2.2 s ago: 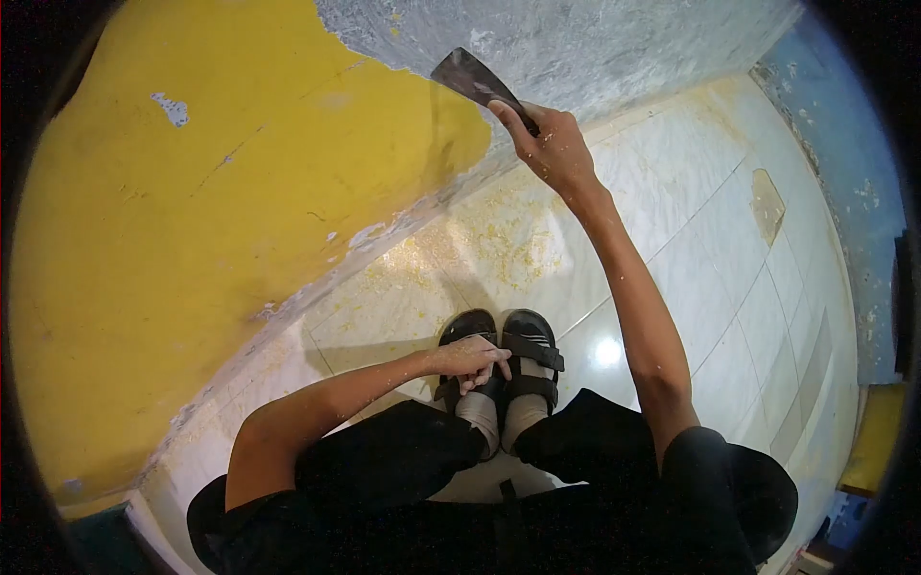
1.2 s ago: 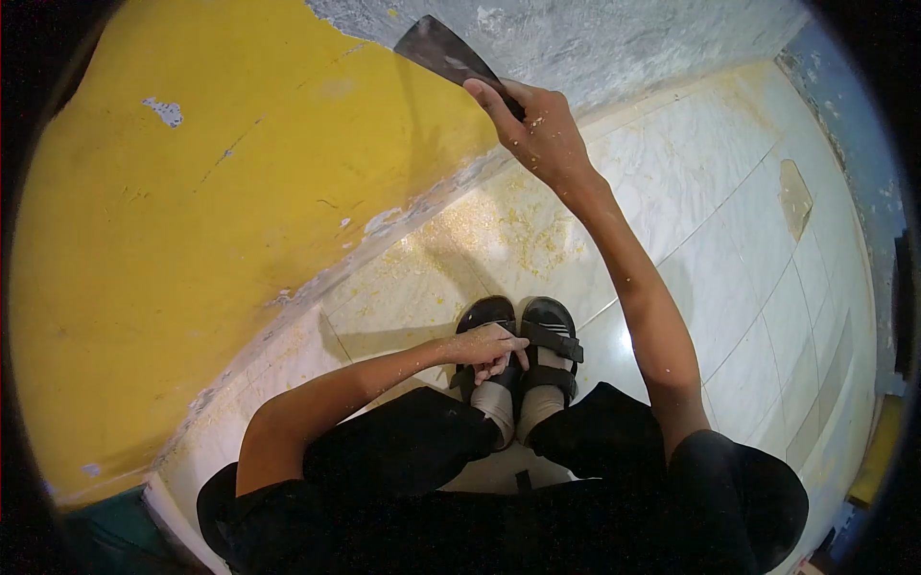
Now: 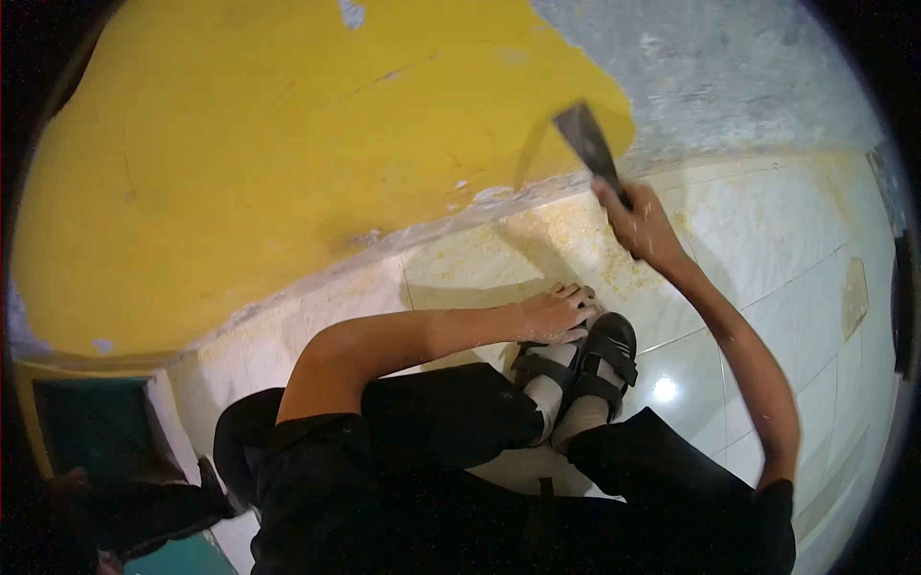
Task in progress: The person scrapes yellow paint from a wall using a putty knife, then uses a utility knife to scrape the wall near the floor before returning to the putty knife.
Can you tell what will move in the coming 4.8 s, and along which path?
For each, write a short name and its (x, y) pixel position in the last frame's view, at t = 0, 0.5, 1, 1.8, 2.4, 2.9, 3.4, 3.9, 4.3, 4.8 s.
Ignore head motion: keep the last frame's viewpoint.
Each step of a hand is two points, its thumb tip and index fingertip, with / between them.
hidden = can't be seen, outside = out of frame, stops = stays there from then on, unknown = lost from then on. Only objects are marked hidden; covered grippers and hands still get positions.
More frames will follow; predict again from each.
metal putty knife with black handle: (597, 155) (676, 351) (658, 139) (624, 87) (640, 116) (631, 98) (637, 102) (636, 92) (633, 75) (630, 71)
left hand: (585, 334)/(588, 312) (579, 349)/(586, 326) (665, 153)/(678, 164) (603, 65)/(638, 90) (619, 73)/(649, 91) (597, 62)/(641, 91) (602, 60)/(648, 88) (603, 63)/(651, 85) (599, 44)/(653, 69) (607, 50)/(655, 77)
right hand: (601, 194)/(612, 211) (670, 368)/(671, 373) (673, 170)/(657, 195) (632, 122)/(621, 151) (644, 152)/(634, 188) (643, 140)/(641, 163) (642, 142)/(638, 169) (652, 132)/(652, 165) (649, 118)/(658, 160) (654, 107)/(668, 142)

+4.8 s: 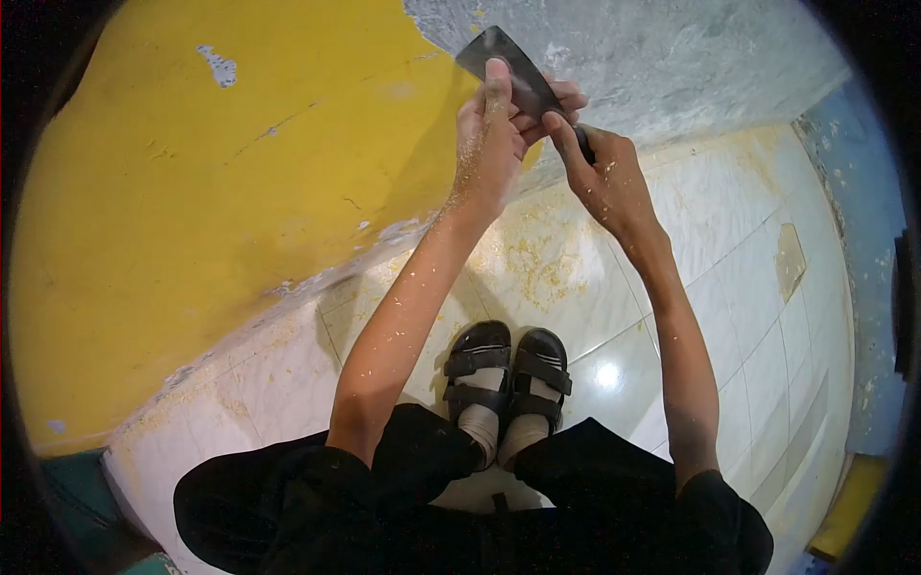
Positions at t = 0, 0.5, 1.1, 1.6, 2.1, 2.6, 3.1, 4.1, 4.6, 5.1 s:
metal putty knife with black handle: (528, 88) (544, 99) (544, 97) (534, 91) (528, 48) (703, 149) (509, 243) (643, 250) (587, 99) (598, 95)
left hand: (499, 70)/(557, 91) (507, 75)/(560, 102) (511, 74)/(562, 101) (501, 70)/(554, 96) (501, 51)/(494, 29) unknown
right hand: (555, 124)/(574, 157) (561, 132)/(578, 162) (564, 128)/(581, 163) (562, 126)/(580, 155) (577, 93)/(588, 127) (720, 172)/(732, 179) (546, 234)/(544, 205) (652, 256)/(673, 252) (595, 138)/(603, 181) (617, 143)/(623, 161)

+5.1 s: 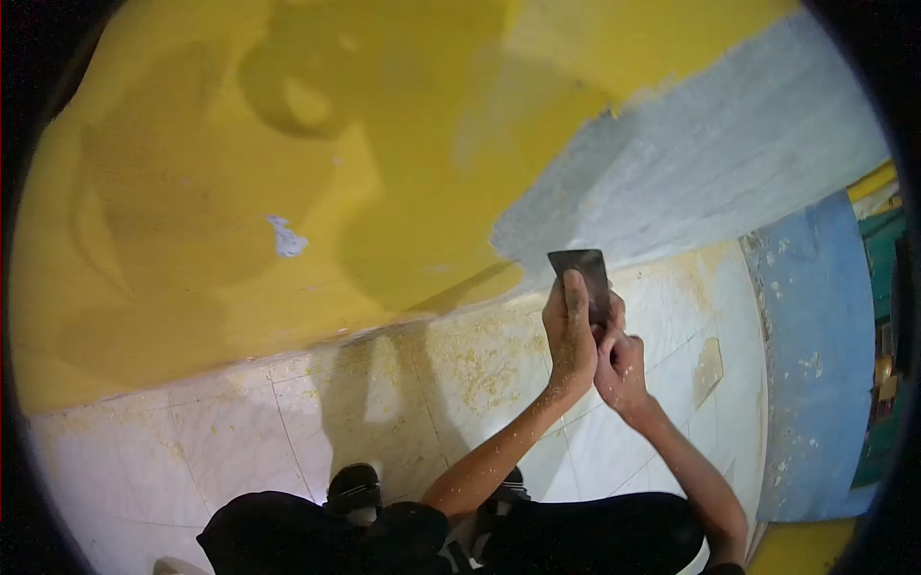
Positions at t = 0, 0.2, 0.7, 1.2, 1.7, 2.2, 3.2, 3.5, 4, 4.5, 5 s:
metal putty knife with black handle: (594, 298) (578, 292) (563, 289) (557, 291) (555, 291) (552, 287) (556, 283) (546, 294) (546, 296) (542, 297) (555, 293)
left hand: (569, 270)/(599, 291) (549, 267)/(583, 292) (535, 268)/(570, 299) (530, 268)/(565, 295) (529, 270)/(563, 297) (524, 265)/(561, 287) (525, 258)/(571, 258) (515, 268)/(556, 265) (519, 269)/(556, 268) (515, 270)/(554, 272) (531, 259)/(571, 267)
right hand: (593, 335)/(590, 341) (580, 332)/(580, 342) (569, 321)/(563, 305) (566, 317)/(557, 314) (562, 320)/(556, 321) (561, 315)/(551, 315) (562, 316)/(554, 325) (553, 319)/(547, 324) (550, 321)/(546, 345) (544, 329)/(544, 351) (556, 321)/(549, 343)

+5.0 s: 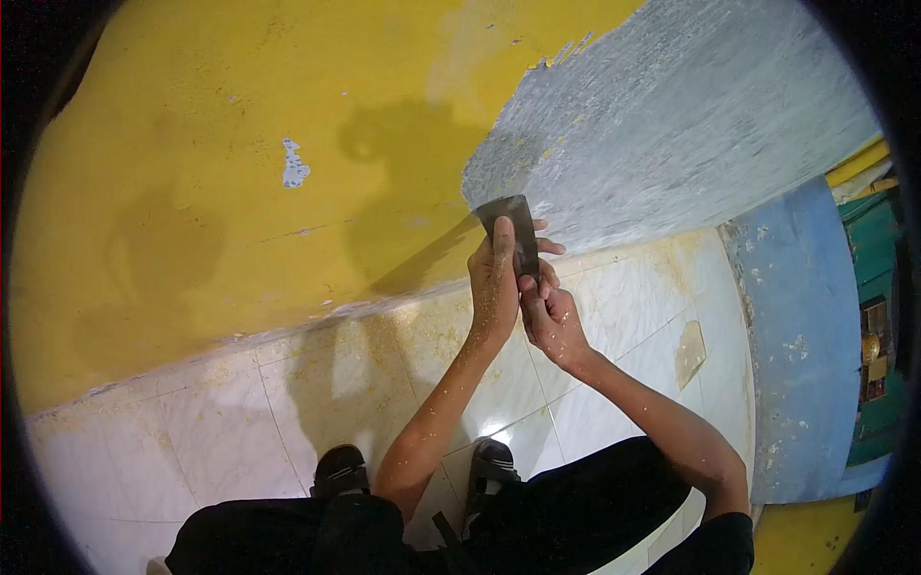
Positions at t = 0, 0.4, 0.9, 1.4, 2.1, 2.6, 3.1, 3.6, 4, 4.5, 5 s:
right hand: (528, 282)/(523, 304) (525, 279)/(522, 302) (527, 276)/(522, 271) (529, 277)/(526, 303) (529, 282)/(531, 308) (526, 281)/(525, 307) (521, 284)/(522, 305) (525, 289)/(527, 317) (524, 287)/(528, 313) (520, 287)/(524, 314) (520, 285)/(526, 321)

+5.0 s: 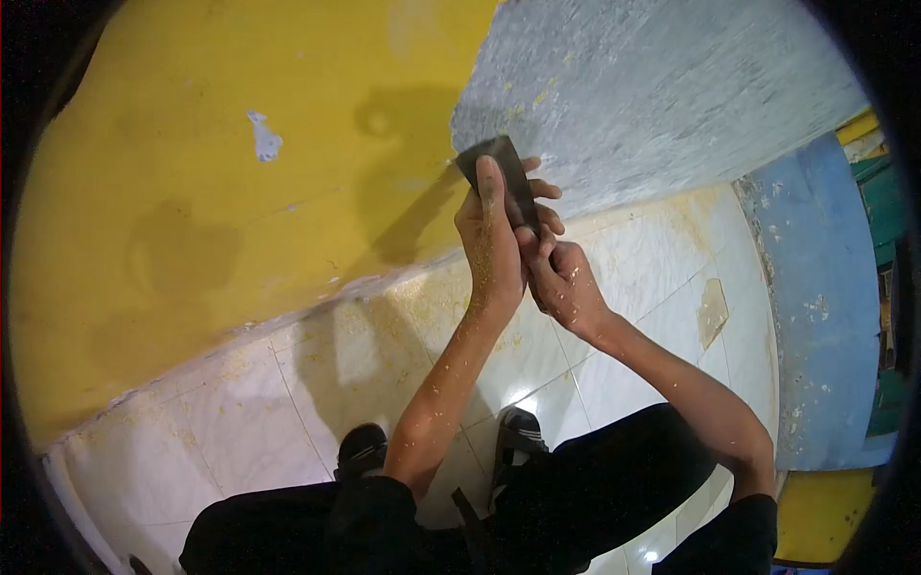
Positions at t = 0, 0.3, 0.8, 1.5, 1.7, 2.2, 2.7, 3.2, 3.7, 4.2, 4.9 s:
metal putty knife with black handle: (515, 200) (514, 211) (514, 237) (520, 207) (520, 208) (517, 208) (516, 206) (517, 190) (517, 203) (513, 208) (510, 207)
left hand: (481, 164)/(531, 172) (482, 174)/(531, 183) (476, 191)/(527, 201) (478, 168)/(521, 172) (475, 166)/(527, 179) (475, 162)/(533, 187) (471, 162)/(527, 185) (472, 148)/(533, 174) (475, 165)/(530, 186) stops
right hand: (527, 244)/(537, 282) (523, 250)/(533, 288) (521, 269)/(533, 305) (517, 271)/(536, 295) (519, 276)/(529, 289) (511, 272)/(526, 289) (516, 270)/(526, 286) (517, 265)/(528, 282) (519, 275)/(530, 292) (516, 278)/(522, 288) (513, 284)/(520, 291)

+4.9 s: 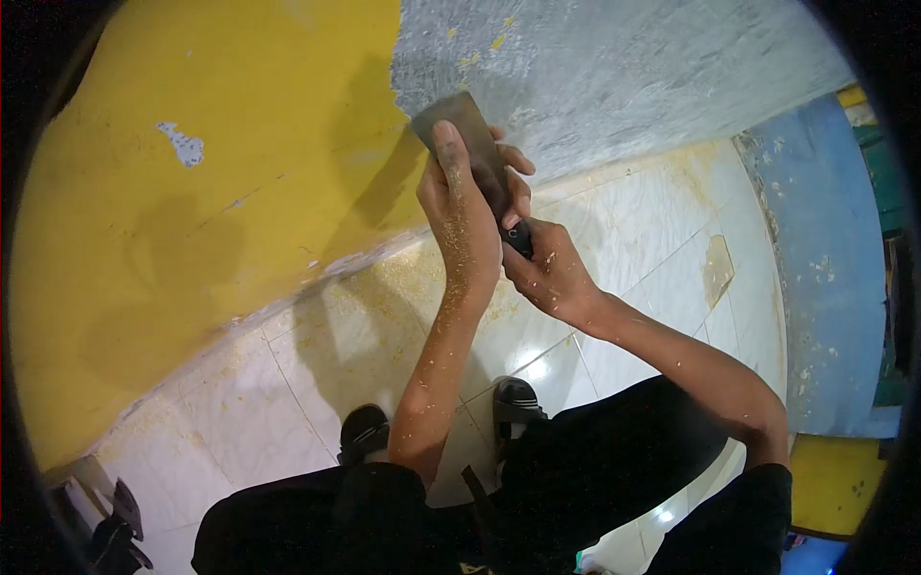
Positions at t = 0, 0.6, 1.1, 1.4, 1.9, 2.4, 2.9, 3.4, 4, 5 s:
left hand: (430, 120)/(496, 138) (432, 117)/(499, 129) (436, 114)/(507, 127) (418, 108)/(494, 121) (429, 117)/(499, 132) (433, 114)/(494, 130) (426, 110)/(489, 124) (433, 116)/(502, 131) (423, 101)/(491, 115) (437, 107)/(512, 129)
right hand: (496, 251)/(505, 259) (503, 240)/(510, 250) (508, 240)/(520, 257) (495, 234)/(511, 252) (498, 244)/(510, 260) (485, 250)/(498, 265) (489, 240)/(494, 246) (482, 239)/(505, 265) (474, 243)/(488, 260) unknown

